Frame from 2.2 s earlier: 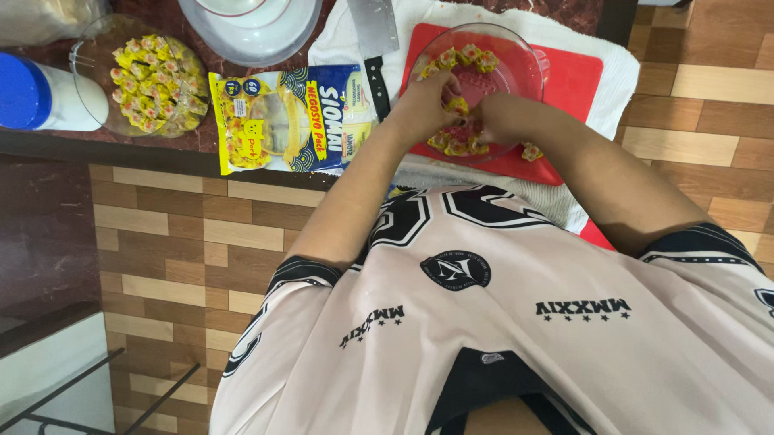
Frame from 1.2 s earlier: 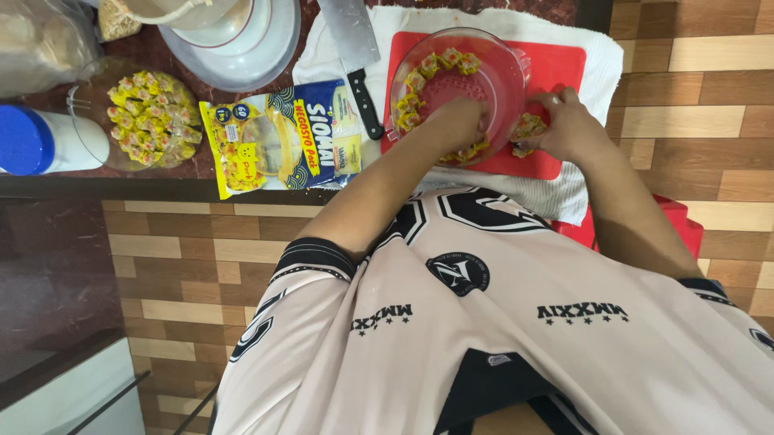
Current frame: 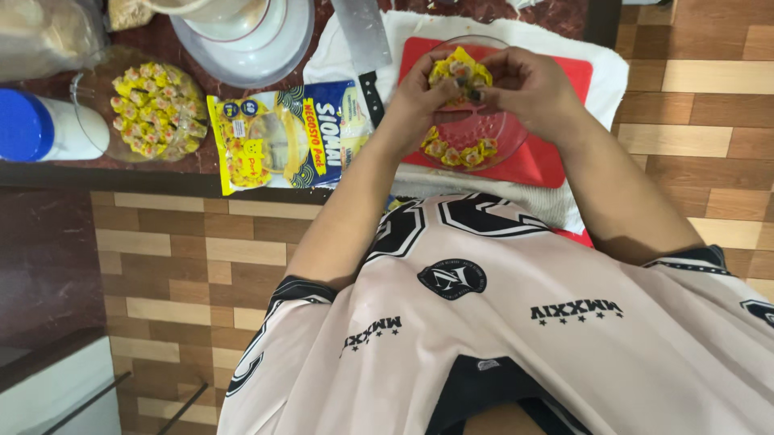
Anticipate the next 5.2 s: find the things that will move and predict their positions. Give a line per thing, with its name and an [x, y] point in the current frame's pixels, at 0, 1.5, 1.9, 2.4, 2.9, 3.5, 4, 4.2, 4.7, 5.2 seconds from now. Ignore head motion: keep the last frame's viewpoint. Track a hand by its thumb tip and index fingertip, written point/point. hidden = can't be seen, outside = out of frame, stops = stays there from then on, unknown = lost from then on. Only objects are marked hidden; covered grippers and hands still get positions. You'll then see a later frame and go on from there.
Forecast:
small clump of yellow siomai dumplings: [461, 73] [445, 100] [463, 96] [463, 92] [453, 99] stops
left hand: [455, 80]/[455, 53] [431, 93]/[447, 93] [463, 111]/[457, 86] [448, 101]/[441, 88] [442, 100]/[434, 85] [443, 97]/[435, 87] [442, 94]/[438, 73] stops
right hand: [479, 93]/[479, 67] [513, 141]/[507, 138] [470, 96]/[458, 81] [483, 76]/[474, 68] [508, 130]/[491, 129] [507, 114]/[512, 119] [522, 118]/[505, 118] [527, 121]/[514, 121] [515, 120]/[515, 112] [523, 120]/[518, 118]

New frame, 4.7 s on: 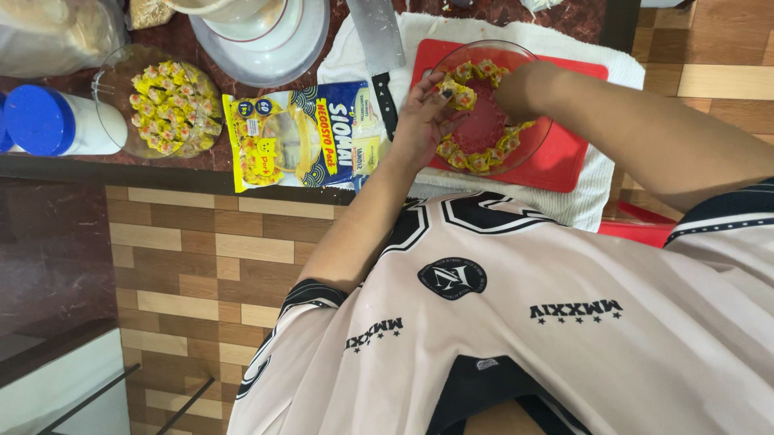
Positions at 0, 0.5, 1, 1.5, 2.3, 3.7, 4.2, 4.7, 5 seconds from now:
small clump of yellow siomai dumplings: [457, 95] [460, 93] [460, 90] [461, 92] [462, 92] [463, 87] [455, 77] [480, 92] [494, 104]
left hand: [443, 94]/[441, 75] [443, 93]/[442, 72] [445, 92]/[441, 71] [448, 93]/[442, 71] [446, 93]/[442, 71] [452, 90]/[457, 76] [446, 81]/[453, 63] [480, 97]/[480, 76] [487, 103]/[483, 89]
right hand: [520, 118]/[520, 109] [527, 118]/[522, 116] [530, 137]/[516, 121] [528, 124]/[502, 126] [527, 140]/[513, 137] [475, 97]/[473, 83] [515, 94]/[507, 76] [535, 116]/[525, 119] [534, 121]/[514, 125]

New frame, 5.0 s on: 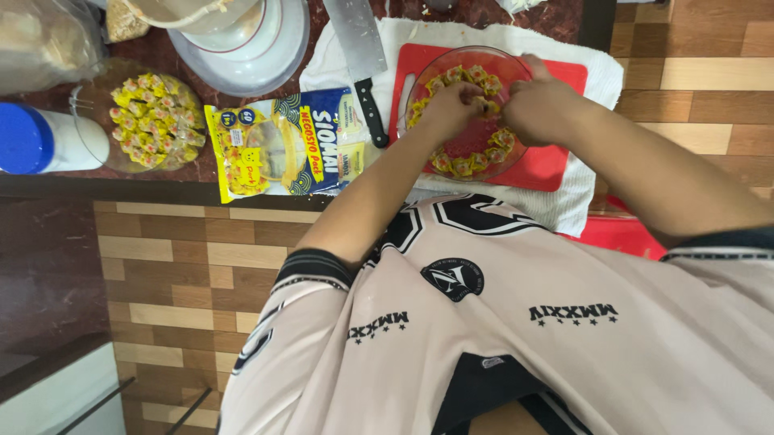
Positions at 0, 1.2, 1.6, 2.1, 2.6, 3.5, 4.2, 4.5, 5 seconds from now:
small clump of yellow siomai dumplings: [487, 106] [511, 104] hidden hidden hidden hidden hidden hidden hidden
yellow and blue siomai bag: [284, 145] [284, 145] [284, 145] [284, 145] [284, 145] [340, 175] [361, 176] [366, 171] [348, 157]
left hand: [481, 106]/[477, 91] [506, 118]/[510, 97] [498, 132]/[507, 107] [439, 157]/[457, 130] [306, 171]/[302, 143] [277, 176]/[277, 170] [326, 168]/[334, 163] [310, 151]/[308, 142] [275, 158]/[284, 158]
right hand: [527, 124]/[508, 128] [550, 92]/[550, 78] [529, 107]/[517, 100] [521, 140]/[506, 125] [520, 162]/[513, 154] [371, 175]/[368, 176] [359, 155]/[350, 158] [377, 152]/[370, 152] [410, 132]/[410, 124]

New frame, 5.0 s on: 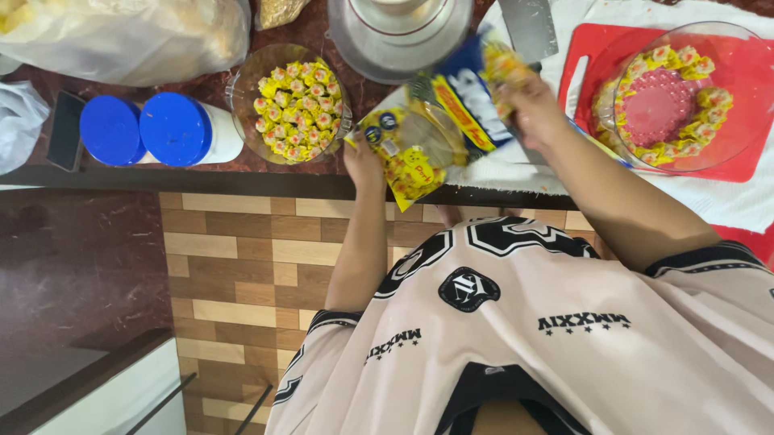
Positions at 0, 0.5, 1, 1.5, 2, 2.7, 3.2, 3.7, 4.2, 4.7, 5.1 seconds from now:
yellow and blue siomai bag: [433, 124] [422, 130] [351, 145] stops
large slab of yellow siomai dumplings: [505, 66] [615, 59] [523, 94] [518, 114] [490, 122] [484, 130] [485, 130] [524, 126] [528, 125] [470, 125] [473, 127]
left hand: [358, 132]/[366, 131] [371, 172]/[347, 155] [503, 108]/[495, 51] [504, 101]/[498, 50] [469, 108]/[471, 68] [466, 116]/[469, 81] [465, 118]/[468, 82] [520, 110]/[522, 75] [514, 108]/[522, 68] [453, 109]/[454, 71] [456, 114]/[456, 72]
right hand: [502, 89]/[501, 79] [699, 9]/outside [552, 30]/[547, 35] [562, 36]/[553, 43] [631, 4]/outside [644, 100]/[635, 100] [631, 104]/[630, 102] [559, 64]/[547, 48] [567, 42]/[553, 49] [562, 105]/[570, 83] [564, 96]/[573, 78]

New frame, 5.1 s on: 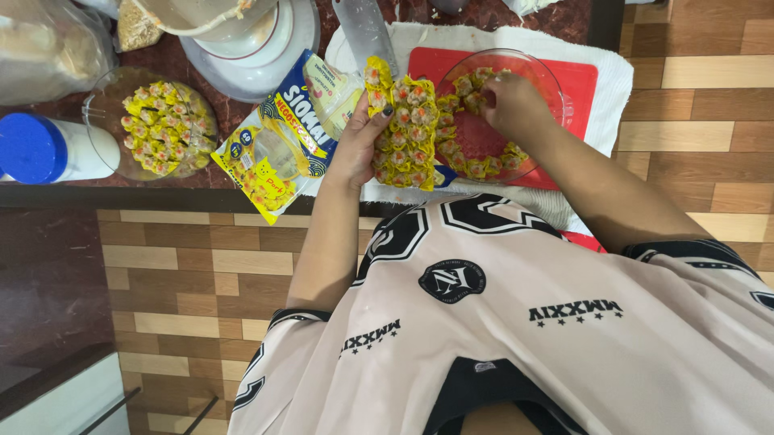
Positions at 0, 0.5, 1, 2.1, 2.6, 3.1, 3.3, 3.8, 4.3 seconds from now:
large slab of yellow siomai dumplings: [405, 129] [407, 131] [415, 131] [412, 137] [417, 134] [431, 135] [434, 136] stops
left hand: [389, 117]/[386, 81] [389, 116]/[386, 84] [402, 120]/[403, 92] [399, 116]/[404, 87] [404, 116]/[406, 90] [424, 119]/[426, 95] [426, 110]/[431, 96] [427, 114]/[434, 101] [418, 100]/[441, 96]
right hand: [480, 107]/[485, 91] [473, 117]/[475, 107] [463, 92]/[462, 88] [486, 100]/[484, 86] [475, 103]/[480, 97] [449, 99]/[441, 91] [452, 99]/[447, 96] [454, 102]/[443, 96] [469, 85]/[447, 84]

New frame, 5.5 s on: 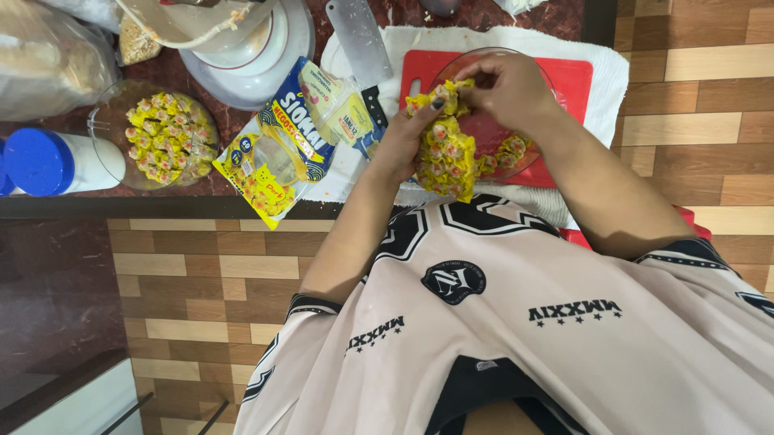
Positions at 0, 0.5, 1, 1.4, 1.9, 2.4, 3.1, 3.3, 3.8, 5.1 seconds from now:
large slab of yellow siomai dumplings: [445, 145] [436, 144] [434, 145] [436, 144] [433, 143] [424, 141] [432, 143] [438, 145] [421, 143] [419, 141]
left hand: [437, 103]/[448, 94] [420, 102]/[440, 92] [419, 102]/[439, 98] [419, 101]/[439, 98] [417, 95]/[439, 94] [401, 93]/[427, 82] [415, 99]/[431, 96] [431, 99]/[445, 101] [387, 92]/[416, 96] [385, 92]/[415, 94]
right hand: [460, 93]/[458, 82] [499, 90]/[494, 79] [513, 107]/[504, 97] [500, 99]/[496, 82] [458, 103]/[450, 80] [474, 138]/[469, 115] [466, 110]/[466, 103] [444, 99]/[435, 84] [482, 123]/[471, 110] [476, 125]/[477, 99]

